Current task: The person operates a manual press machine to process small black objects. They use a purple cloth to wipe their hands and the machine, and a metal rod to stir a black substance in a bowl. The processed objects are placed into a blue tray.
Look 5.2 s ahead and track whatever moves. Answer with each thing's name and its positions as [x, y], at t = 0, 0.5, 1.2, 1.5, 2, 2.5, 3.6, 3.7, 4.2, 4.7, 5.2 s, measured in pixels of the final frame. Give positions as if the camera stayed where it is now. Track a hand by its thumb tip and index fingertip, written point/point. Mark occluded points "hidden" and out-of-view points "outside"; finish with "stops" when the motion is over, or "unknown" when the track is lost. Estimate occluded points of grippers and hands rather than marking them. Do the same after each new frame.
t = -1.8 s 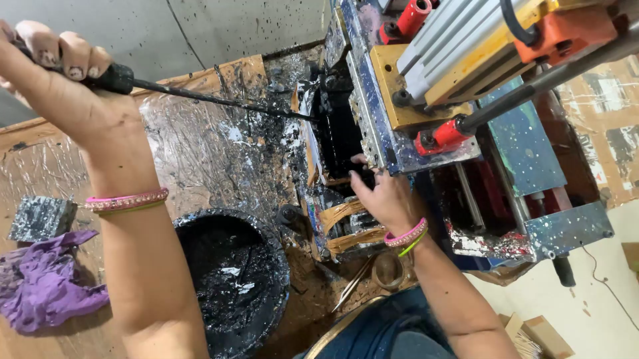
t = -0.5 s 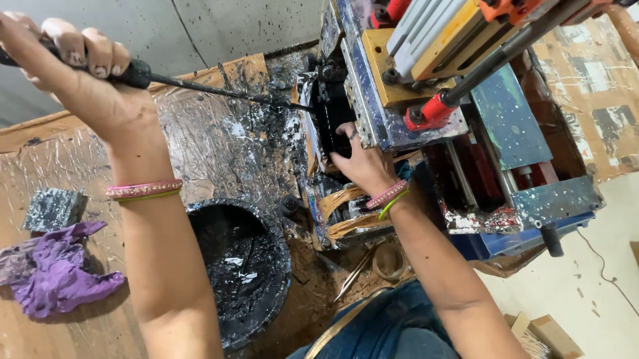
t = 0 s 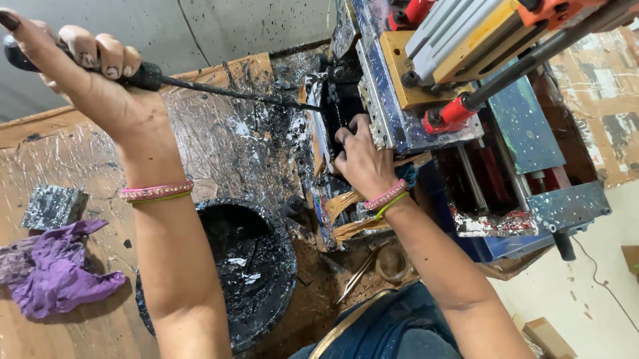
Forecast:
long black-handled screwdriver: [170, 82] [170, 81] [172, 85] [174, 89] [160, 171] [123, 353] [155, 300] stops
black square plate: [344, 108] [342, 108] [340, 109] [342, 106] [341, 132] [331, 199] [332, 294] [331, 295] [333, 271] [339, 236] [367, 202]
left hand: [15, 34]/[66, 51] [33, 39]/[80, 57] [26, 39]/[66, 46] [32, 53]/[78, 75] outside/[37, 202] outside [281, 294]/[300, 277] [289, 295]/[302, 276] [297, 283]/[307, 270] [312, 263]/[316, 245] [343, 227]/[338, 212]
right hand: [341, 158]/[343, 138] [346, 159]/[341, 146] [345, 153]/[358, 129] [347, 140]/[357, 127] [353, 153]/[365, 137] [357, 225]/[356, 213] [390, 307]/[376, 300] [389, 305]/[376, 299] [395, 273]/[380, 268] [392, 223]/[399, 199] [399, 224]/[396, 193]

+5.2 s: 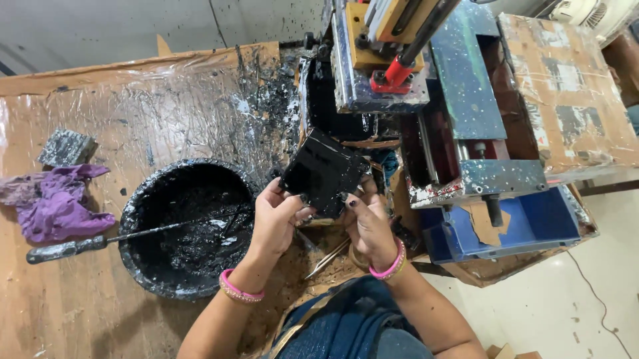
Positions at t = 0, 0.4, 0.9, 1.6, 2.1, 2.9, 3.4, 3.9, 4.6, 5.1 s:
black square plate: [323, 174] [328, 150] [329, 130] [328, 115] [329, 119] [327, 124] [333, 125] [328, 119] [331, 126] [333, 119]
left hand: [298, 194]/[297, 181] [281, 156]/[290, 152] [297, 131]/[299, 137] [307, 115]/[308, 121] [310, 110]/[316, 116] [313, 128]/[298, 125] [322, 140]/[313, 123] [313, 128]/[310, 116] [308, 131]/[302, 127] [203, 143]/[183, 121]
right hand: [351, 198]/[357, 173] [356, 166]/[356, 154] [360, 137]/[363, 129] [354, 130]/[363, 120] [354, 124]/[357, 124] [349, 122]/[351, 119] [352, 127]/[348, 124] [346, 134]/[344, 126] [350, 183]/[350, 167] [298, 224]/[302, 215]

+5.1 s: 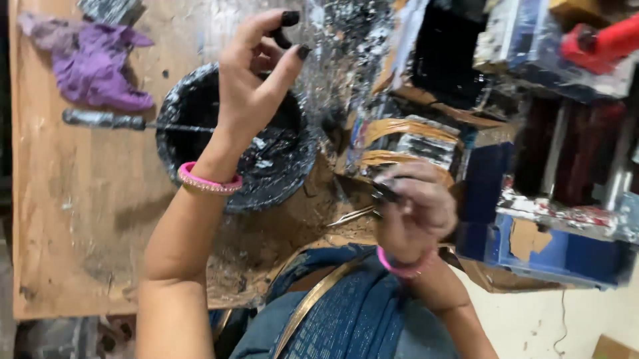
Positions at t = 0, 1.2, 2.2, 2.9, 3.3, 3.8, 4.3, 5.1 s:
purple cloth: [92, 62] [92, 62] [274, 163] [288, 175] [315, 188] [348, 204] [321, 206] [321, 206]
left hand: [298, 54]/[286, 16] [59, 114]/[19, 89] [274, 187]/[246, 161] [281, 195]/[284, 175] [305, 201]/[304, 177] [338, 216]/[333, 191] [354, 162]/[348, 148] [395, 113]/[401, 98]
right hand: [379, 193]/[393, 186] [334, 181]/[321, 172] [277, 207]/[270, 186] [297, 221]/[287, 210] [326, 219]/[324, 201] [394, 229]/[393, 198] [433, 169]/[442, 147] [434, 119]/[441, 112]

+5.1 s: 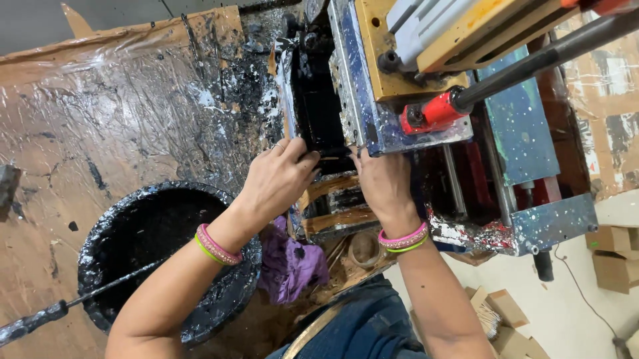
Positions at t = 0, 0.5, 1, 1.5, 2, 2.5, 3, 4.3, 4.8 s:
left hand: [315, 171]/[314, 156] [308, 173]/[315, 155] [308, 170]/[318, 153] [312, 170]/[316, 150] [311, 174]/[313, 154] [296, 163]/[296, 144] [315, 169]/[314, 142] [317, 161]/[321, 134] [318, 173]/[314, 146]
right hand: [353, 155]/[356, 145] [344, 161]/[341, 144] [337, 161]/[335, 143] [334, 162]/[331, 141] [338, 144]/[336, 128] [342, 151]/[347, 135] [357, 158]/[363, 140] [356, 155]/[354, 145] [351, 157]/[348, 149]

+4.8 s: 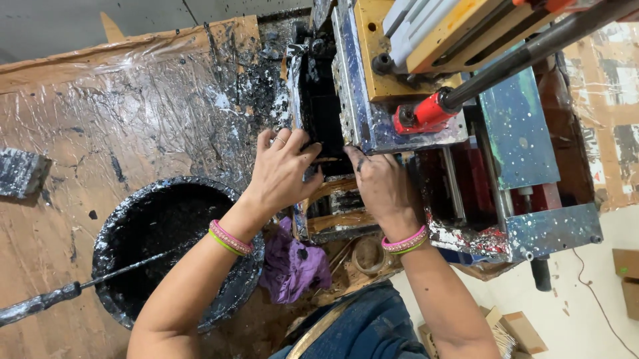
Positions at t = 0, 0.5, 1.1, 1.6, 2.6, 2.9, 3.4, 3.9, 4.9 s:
left hand: [319, 172]/[316, 146] [322, 166]/[316, 143] [323, 176]/[317, 144] [325, 183]/[314, 149] [343, 171]/[344, 134] [329, 170]/[323, 142] [328, 185]/[325, 149] [331, 182]/[321, 140] [310, 186]/[301, 146]
right hand: [353, 157]/[350, 150] [350, 157]/[347, 149] [360, 163]/[371, 165] [367, 160]/[368, 150] [365, 189]/[375, 152] [358, 175]/[362, 147] [370, 174]/[369, 178] [371, 172]/[378, 138] [360, 166]/[353, 141]

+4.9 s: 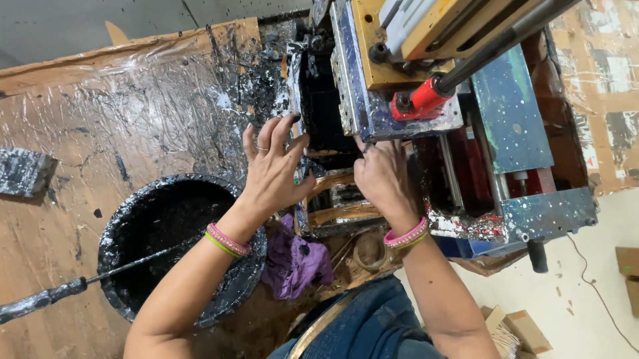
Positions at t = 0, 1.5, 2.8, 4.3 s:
left hand: [312, 177]/[305, 136] [303, 181]/[294, 143] [304, 184]/[294, 147] [285, 197]/[274, 161]
right hand: [361, 158]/[355, 134] [343, 97]/[346, 96] [352, 115]/[342, 96] [337, 107]/[330, 86]

